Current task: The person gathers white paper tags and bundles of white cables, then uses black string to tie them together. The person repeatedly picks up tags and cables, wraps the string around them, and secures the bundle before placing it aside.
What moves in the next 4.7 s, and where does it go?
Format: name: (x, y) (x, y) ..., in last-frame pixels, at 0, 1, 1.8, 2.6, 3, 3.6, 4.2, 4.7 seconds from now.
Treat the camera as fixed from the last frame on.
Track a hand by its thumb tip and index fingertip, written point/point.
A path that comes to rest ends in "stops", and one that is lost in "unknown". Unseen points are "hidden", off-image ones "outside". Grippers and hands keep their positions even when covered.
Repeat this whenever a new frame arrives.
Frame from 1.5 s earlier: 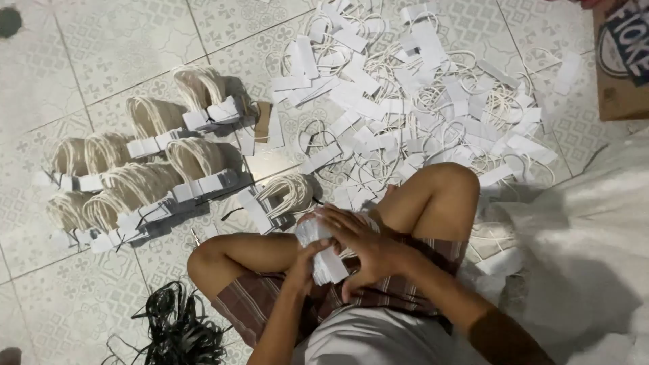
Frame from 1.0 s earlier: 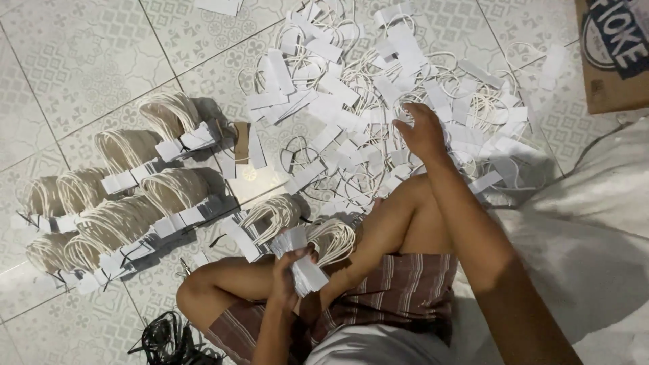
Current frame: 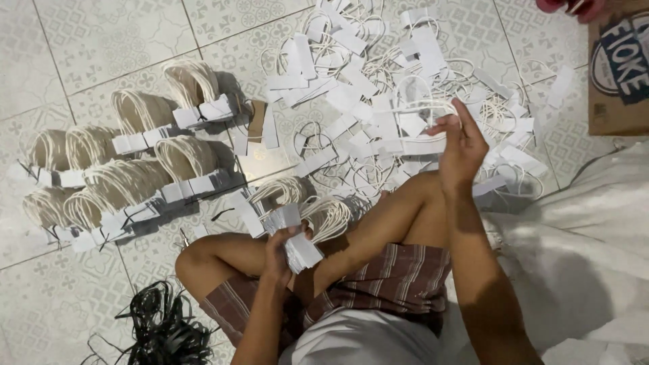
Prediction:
bundle of white cord loops with paper tags: (308, 229) (310, 236) (328, 231) (339, 235) (311, 236) stops
few white cord loops with paper tags: (414, 114) (388, 169) (419, 219) (341, 235) (331, 234) (337, 222) (405, 194) (331, 242)
left hand: (296, 235)/(298, 217) (295, 232)/(306, 231) (310, 236)/(303, 218) (335, 247)/(333, 222) (316, 243)/(292, 207) (307, 234)/(291, 205) (292, 231)/(282, 206) (319, 244)/(286, 201)
right hand: (454, 119)/(456, 100) (410, 151)/(408, 145) (386, 187)/(382, 180) (345, 223)/(337, 219) (330, 248)/(328, 227) (336, 245)/(337, 216) (418, 196)/(419, 171) (319, 264)/(311, 229)

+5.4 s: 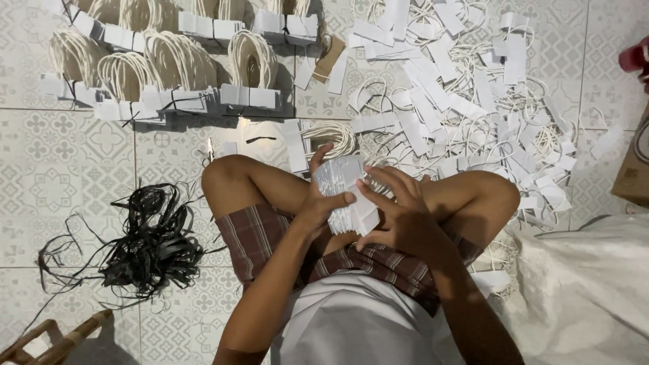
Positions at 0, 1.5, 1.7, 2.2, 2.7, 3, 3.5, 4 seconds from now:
bundle of white cord loops with paper tags: (347, 193) (354, 221) (353, 222) (367, 232) (347, 233) (318, 221) (308, 236) (306, 190)
left hand: (355, 198)/(329, 145) (371, 236)/(345, 157) (370, 233)/(346, 163) (378, 239)/(341, 164) (344, 235)/(334, 196) (315, 237)/(311, 187) (301, 252)/(302, 211) (305, 194)/(283, 163)
right hand: (356, 248)/(355, 188) (358, 282)/(354, 185) (358, 283)/(352, 187) (365, 268)/(349, 194) (363, 246)/(343, 177) (341, 223)/(325, 186) (335, 232)/(325, 213) (342, 196)/(337, 175)

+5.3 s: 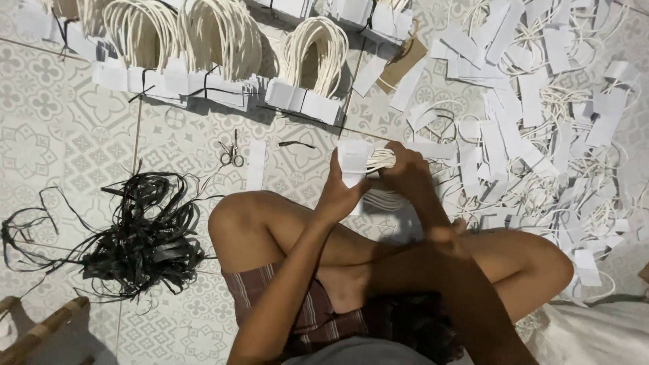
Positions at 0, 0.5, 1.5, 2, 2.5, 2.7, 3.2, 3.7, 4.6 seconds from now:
bundle of white cord loops with paper tags: (367, 162) (381, 167) (362, 157) stops
tangle of black string: (144, 237) (144, 237) (144, 237) (144, 237) (144, 237) (144, 237) (117, 210) (133, 212) (112, 231)
left hand: (378, 174)/(341, 142) (387, 174)/(342, 136) (367, 153)/(329, 124) (335, 163)/(309, 126) (173, 304)/(163, 257) (176, 235)/(170, 212) (168, 186)/(163, 175) (173, 185)/(174, 175) (104, 195)/(102, 184)
right hand: (374, 167)/(389, 149) (385, 175)/(406, 128) (402, 143)/(411, 124) (389, 158)/(391, 147) (271, 232)/(265, 217) (286, 203)/(285, 195) (277, 194)/(274, 190) (256, 192)/(250, 182) (257, 197)/(266, 194)

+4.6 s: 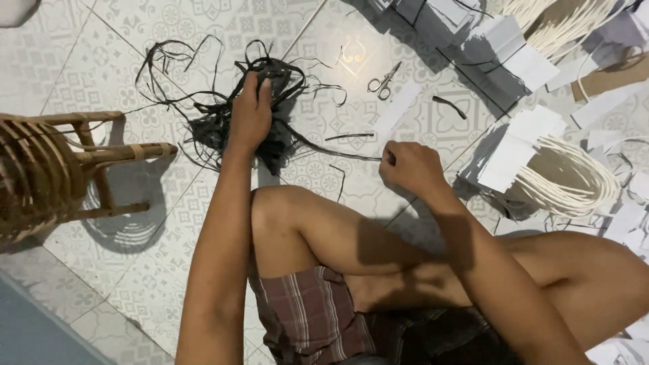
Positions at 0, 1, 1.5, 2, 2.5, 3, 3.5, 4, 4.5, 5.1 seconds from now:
tangle of black string: (245, 120) (276, 120) (278, 114) (292, 117) (285, 117) (301, 96) (224, 83) stops
strand of black string: (340, 152) (360, 128) (366, 135) (378, 114) (427, 92) (439, 169) (464, 230) (446, 193) (398, 174) (398, 157)
left hand: (265, 81)/(261, 72) (350, 135)/(361, 102) (346, 126)/(353, 89) (253, 80)/(267, 82) (265, 89)/(275, 97) (301, 87)/(293, 45) (419, 152)/(426, 126) (405, 161)/(411, 153) (339, 173)/(343, 159) (326, 159)/(350, 125)
right hand: (383, 157)/(390, 160) (360, 160)/(361, 124) (381, 132)/(382, 114) (407, 109)/(411, 99) (501, 74)/(507, 62) (480, 156)/(482, 150) (521, 201)/(523, 197) (464, 205)/(463, 200) (433, 186)/(432, 187) (448, 180)/(449, 196)

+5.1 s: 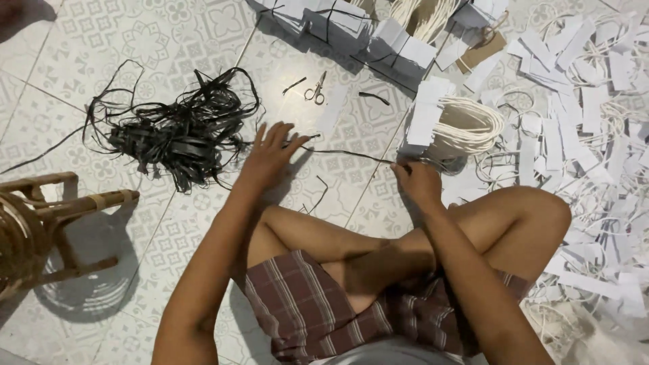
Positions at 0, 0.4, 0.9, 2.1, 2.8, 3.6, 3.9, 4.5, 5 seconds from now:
bundle of white cord loops with paper tags: (453, 120) (453, 120) (453, 120) (449, 130) (446, 132) (383, 157) (383, 150) (383, 156) (383, 158)
strand of black string: (350, 154) (349, 155) (356, 139) (356, 139) (356, 139) (356, 139) (356, 139) (356, 139) (318, 122)
left hand: (290, 175)/(304, 140) (304, 188)/(301, 185) (308, 168)/(301, 167) (445, 123)/(405, 101) (433, 132)/(403, 100) (374, 153)/(359, 115) (376, 157)/(361, 121) (385, 156)/(368, 123) (384, 159)/(367, 125)
right hand: (396, 167)/(402, 180) (409, 174)/(421, 169) (400, 182)/(410, 161) (467, 132)/(474, 132) (462, 146)/(466, 126) (403, 170)/(417, 152) (398, 165)/(401, 160) (391, 175)/(396, 184) (394, 180)/(391, 184)

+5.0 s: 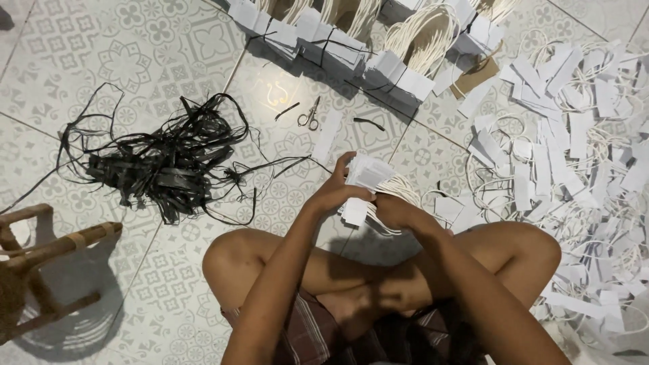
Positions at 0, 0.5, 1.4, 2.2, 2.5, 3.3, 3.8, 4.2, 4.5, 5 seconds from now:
bundle of white cord loops with paper tags: (371, 193) (373, 190) (366, 187) (362, 190) (358, 191) (401, 192) (410, 200) (415, 204) (417, 212) (418, 222)
strand of black string: (304, 159) (305, 164) (305, 179) (349, 200) (358, 205) (402, 195) (371, 206) (373, 202) (384, 202) (380, 210)
left hand: (373, 196)/(354, 157) (372, 191)/(350, 159) (369, 188)/(351, 159) (360, 182)/(343, 157) (364, 185)/(344, 158) (396, 173)/(374, 161) (329, 188)/(331, 184) (336, 179)/(328, 180) (347, 164)/(353, 175) (341, 172)/(344, 172)
right hand: (381, 210)/(377, 213) (383, 209)/(377, 209) (378, 204)/(376, 207) (380, 203)/(361, 190) (368, 198)/(361, 196) (409, 188)/(405, 190) (411, 192)/(411, 184) (419, 196)/(417, 187) (417, 204)/(414, 195) (427, 214)/(422, 205)

